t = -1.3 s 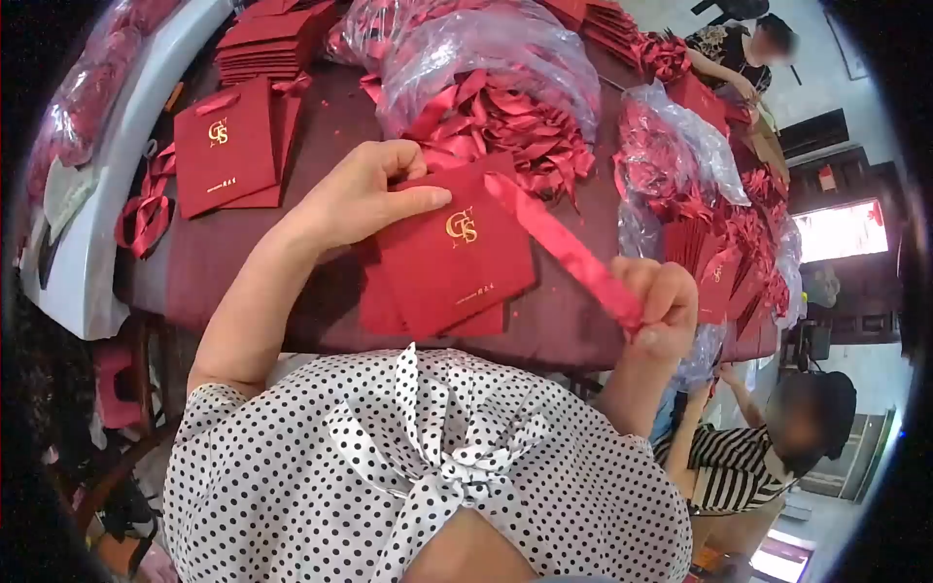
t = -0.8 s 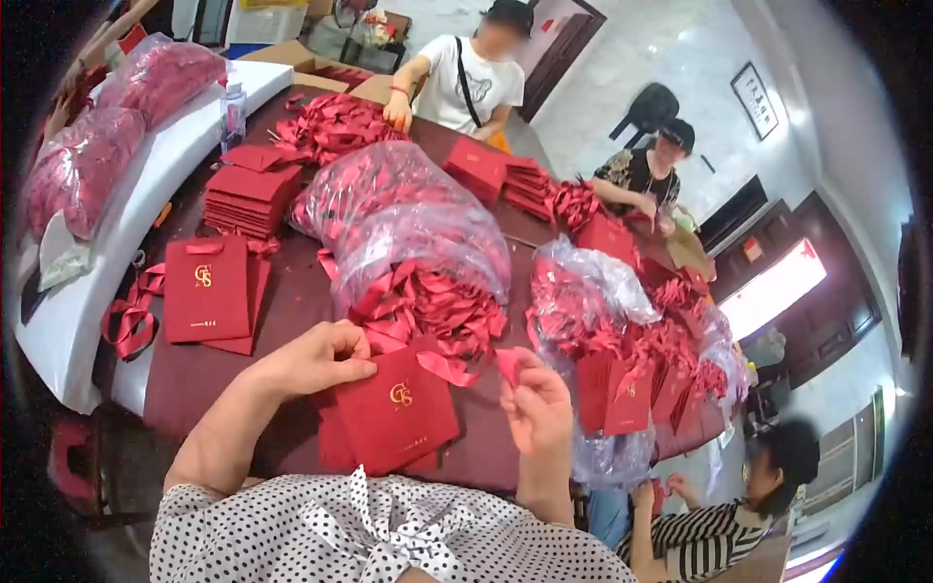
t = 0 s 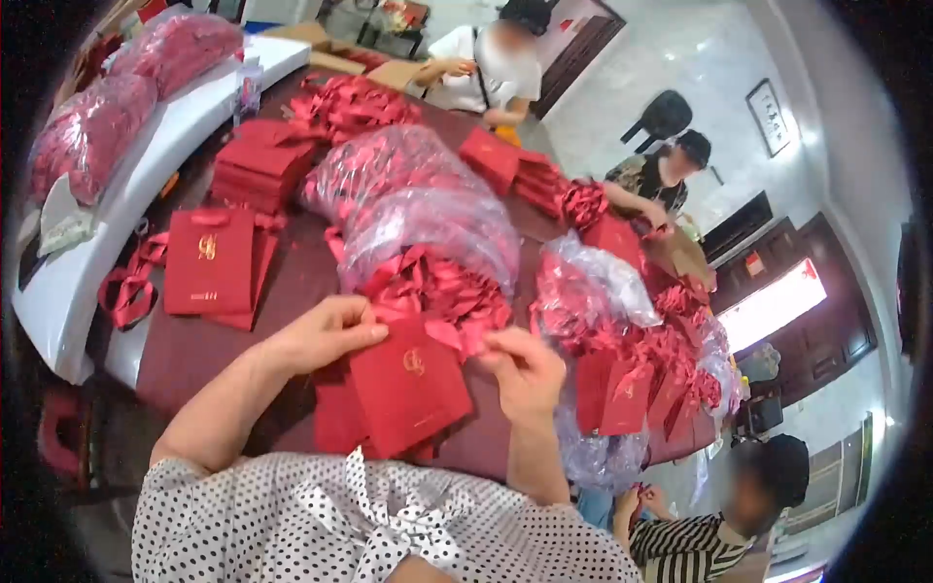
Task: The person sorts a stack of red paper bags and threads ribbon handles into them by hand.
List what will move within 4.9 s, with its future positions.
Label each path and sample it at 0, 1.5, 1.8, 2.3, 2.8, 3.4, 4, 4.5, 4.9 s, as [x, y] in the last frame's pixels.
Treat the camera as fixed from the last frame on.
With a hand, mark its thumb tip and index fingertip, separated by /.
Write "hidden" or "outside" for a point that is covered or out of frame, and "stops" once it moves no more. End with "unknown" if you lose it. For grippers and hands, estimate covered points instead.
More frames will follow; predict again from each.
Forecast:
red paper bag with gold logo: [410, 383] [393, 412] [394, 417] [398, 420] [381, 414] [401, 398] [415, 419] [413, 405] [239, 294]
red satin ribbon: [461, 338] [392, 345] [395, 346] [397, 347] [418, 355] [445, 379] [406, 400] [451, 376] [228, 242]
left hand: [379, 337]/[359, 346] [384, 352]/[376, 360] [390, 357]/[376, 368] [390, 360]/[376, 369] [384, 362]/[370, 361] [375, 406]/[380, 398] [363, 380]/[355, 373] [364, 323]/[362, 304] [297, 298]/[285, 271]
right hand: [490, 365]/[499, 351] [397, 374]/[403, 372] [403, 377]/[404, 376] [400, 384]/[408, 383] [388, 379]/[400, 376] [397, 414]/[399, 397] [422, 457]/[425, 449] [446, 431]/[457, 423] [432, 386]/[455, 359]

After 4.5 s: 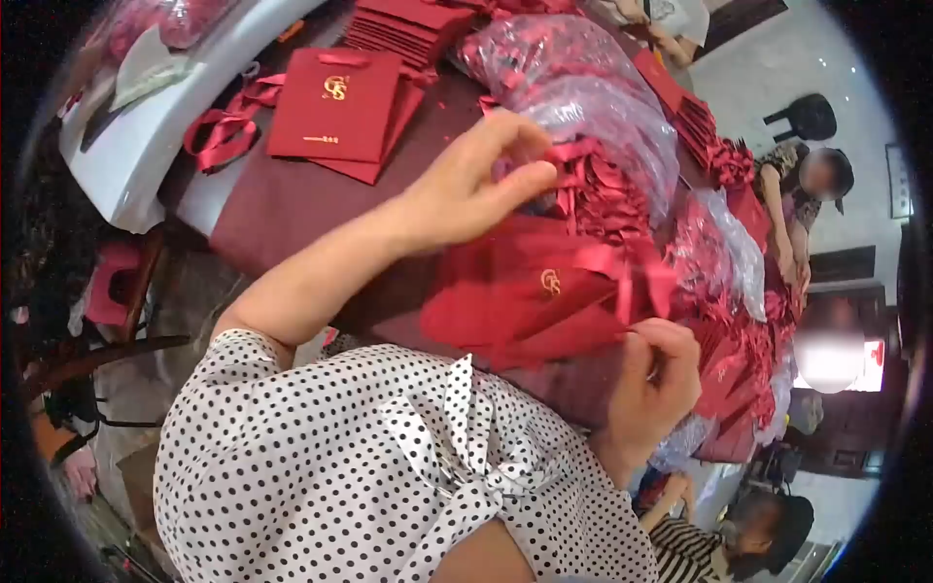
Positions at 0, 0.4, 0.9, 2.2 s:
red paper bag with gold logo: [551, 291] [375, 101] [346, 127] [346, 127]
red satin ribbon: [624, 274] [380, 26] [416, 72] [416, 72]
red paper bag with gold logo: hidden [521, 268] [521, 268] [533, 292]
left hand: [537, 175]/[539, 152] [470, 116]/[449, 85] [330, 73]/[316, 36] [546, 253]/[559, 237]
right hand: [596, 337]/[615, 333] [622, 281]/[670, 258] [597, 299]/[605, 291] [639, 284]/[637, 267]

